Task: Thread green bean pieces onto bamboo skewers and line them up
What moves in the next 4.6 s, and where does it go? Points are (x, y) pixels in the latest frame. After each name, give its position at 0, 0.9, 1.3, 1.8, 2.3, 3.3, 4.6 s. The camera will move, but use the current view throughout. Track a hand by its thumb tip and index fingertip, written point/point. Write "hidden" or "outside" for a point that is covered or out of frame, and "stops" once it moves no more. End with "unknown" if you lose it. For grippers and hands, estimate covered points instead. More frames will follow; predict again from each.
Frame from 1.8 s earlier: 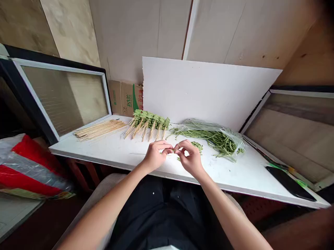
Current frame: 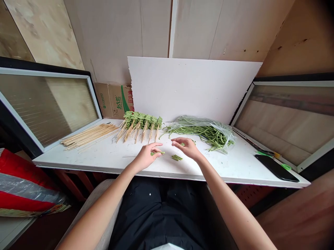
bamboo skewer with green bean pieces: (147, 156) (150, 156) (155, 142) (159, 139) stops
green bean piece: (160, 152) (172, 143) (179, 135) (180, 134) (180, 135) (180, 134) (178, 135)
left hand: (161, 154)/(163, 145) (137, 155)/(139, 157) (140, 145)/(143, 146) (144, 141)/(146, 142) (145, 141)/(147, 142) (143, 141)/(147, 143) (136, 143)/(145, 143)
right hand: (173, 143)/(171, 142) (171, 144)/(170, 146) (180, 135)/(178, 134) (182, 134)/(177, 134) (181, 135)/(178, 134) (181, 136)/(178, 136) (178, 136)/(176, 138)

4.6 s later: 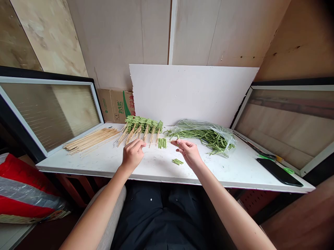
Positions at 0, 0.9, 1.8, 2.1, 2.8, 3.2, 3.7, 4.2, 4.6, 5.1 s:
green bean piece: (178, 140) (173, 143) (169, 140) (169, 142) (171, 139) stops
green bean piece: hidden hidden (179, 160) (179, 160) (190, 135) (188, 135) stops
left hand: (137, 147)/(146, 147) (143, 146)/(150, 148) (144, 144)/(148, 146) stops
right hand: (178, 140)/(177, 143) (174, 142)/(175, 147) (178, 158)/(178, 160) (179, 163)/(180, 162) (190, 136)/(188, 137) (189, 136)/(186, 138) (187, 137)/(184, 139) stops

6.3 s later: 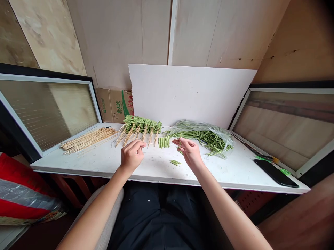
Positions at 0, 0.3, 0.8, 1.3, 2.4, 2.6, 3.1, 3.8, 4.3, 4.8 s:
green bean piece: (180, 138) (180, 138) (172, 143) stops
green bean piece: hidden hidden hidden (176, 161) (178, 145) (183, 137) (181, 136) (181, 138) stops
right hand: (180, 138)/(178, 140) (179, 139)/(178, 141) (173, 143)/(175, 149) (171, 145)/(171, 145) (176, 148)/(178, 147) (184, 137)/(180, 137) stops

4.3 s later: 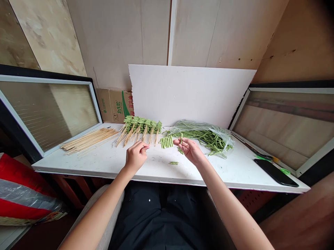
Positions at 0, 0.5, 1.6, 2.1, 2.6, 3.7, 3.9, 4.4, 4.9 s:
green bean piece: (182, 138) (182, 138) (180, 138) (179, 139) (178, 140) (192, 135) (189, 136) (184, 136) (184, 136)
right hand: (181, 138)/(179, 139) (182, 138)/(179, 139) (181, 138)/(179, 140) (179, 138)/(179, 139) (179, 138)/(178, 139) (191, 135)/(191, 134) (189, 135)/(187, 135) (184, 138)/(183, 136) (184, 138)/(182, 137)

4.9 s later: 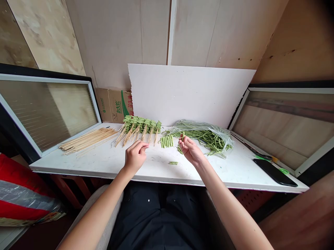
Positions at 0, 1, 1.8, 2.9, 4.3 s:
green bean piece: (183, 136) (182, 136) (180, 135) (173, 141) (170, 139)
green bean piece: hidden (173, 162) (173, 162) (173, 162) (180, 140)
right hand: (184, 137)/(182, 137) (182, 137)/(180, 136) (180, 137)/(179, 139) (173, 142)/(173, 145) (183, 139)/(179, 139)

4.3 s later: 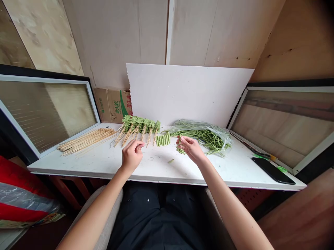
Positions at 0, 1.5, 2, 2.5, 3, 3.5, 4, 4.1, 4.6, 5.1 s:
green bean piece: (179, 140) (179, 140) (179, 139) (178, 140) (177, 139) (177, 139) (176, 140) (177, 140) (176, 141) (172, 142)
right hand: (182, 138)/(178, 139) (180, 137)/(177, 138) (180, 137)/(177, 138) (180, 137)/(177, 138) (178, 138)/(176, 138) (178, 138)/(176, 138) (176, 138)/(175, 140) (176, 138)/(176, 141) (177, 138)/(174, 140) (174, 140)/(172, 142)

